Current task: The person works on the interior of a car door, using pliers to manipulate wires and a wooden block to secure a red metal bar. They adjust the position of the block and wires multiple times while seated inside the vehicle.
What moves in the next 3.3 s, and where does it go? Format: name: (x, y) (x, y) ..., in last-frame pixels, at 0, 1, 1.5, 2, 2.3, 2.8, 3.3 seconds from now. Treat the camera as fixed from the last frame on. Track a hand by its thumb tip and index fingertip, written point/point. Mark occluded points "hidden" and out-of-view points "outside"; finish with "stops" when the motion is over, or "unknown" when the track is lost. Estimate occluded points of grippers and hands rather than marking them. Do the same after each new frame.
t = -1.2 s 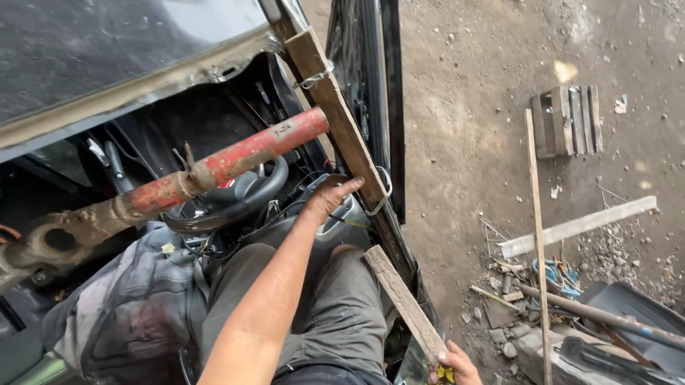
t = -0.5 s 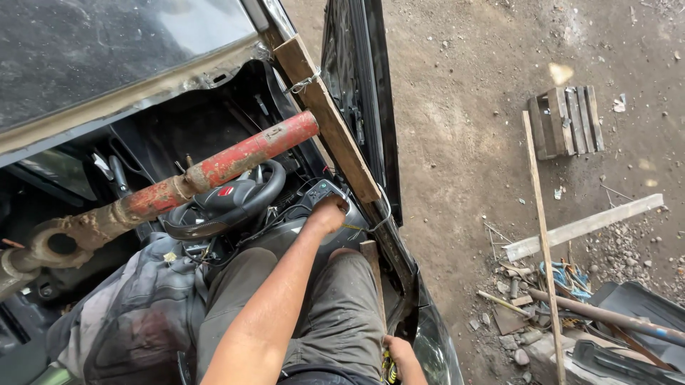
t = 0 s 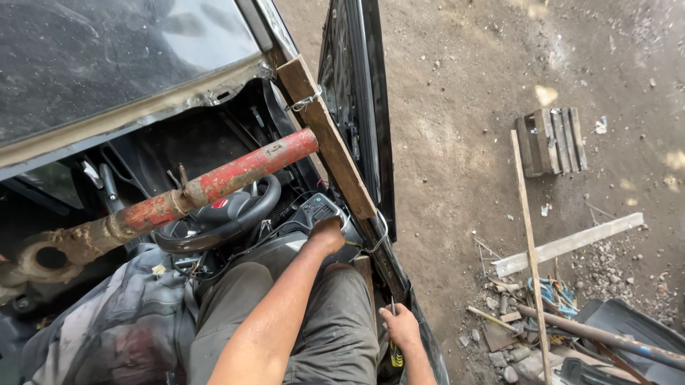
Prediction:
yellow-handled pliers: (395, 342) (331, 235) (343, 244) (359, 211) (338, 203) (324, 199) (291, 282)
left hand: (335, 238)/(341, 226) (297, 106)/(284, 96) (301, 113)/(296, 114) (312, 103)/(306, 121) (312, 122)/(300, 115) (314, 113)/(305, 109) (319, 95)/(307, 103)
right hand: (381, 309)/(385, 312) (333, 216)/(329, 223) (343, 226)/(345, 235) (354, 206)/(353, 214) (334, 205)/(327, 201) (319, 203)/(320, 203) (288, 293)/(299, 283)

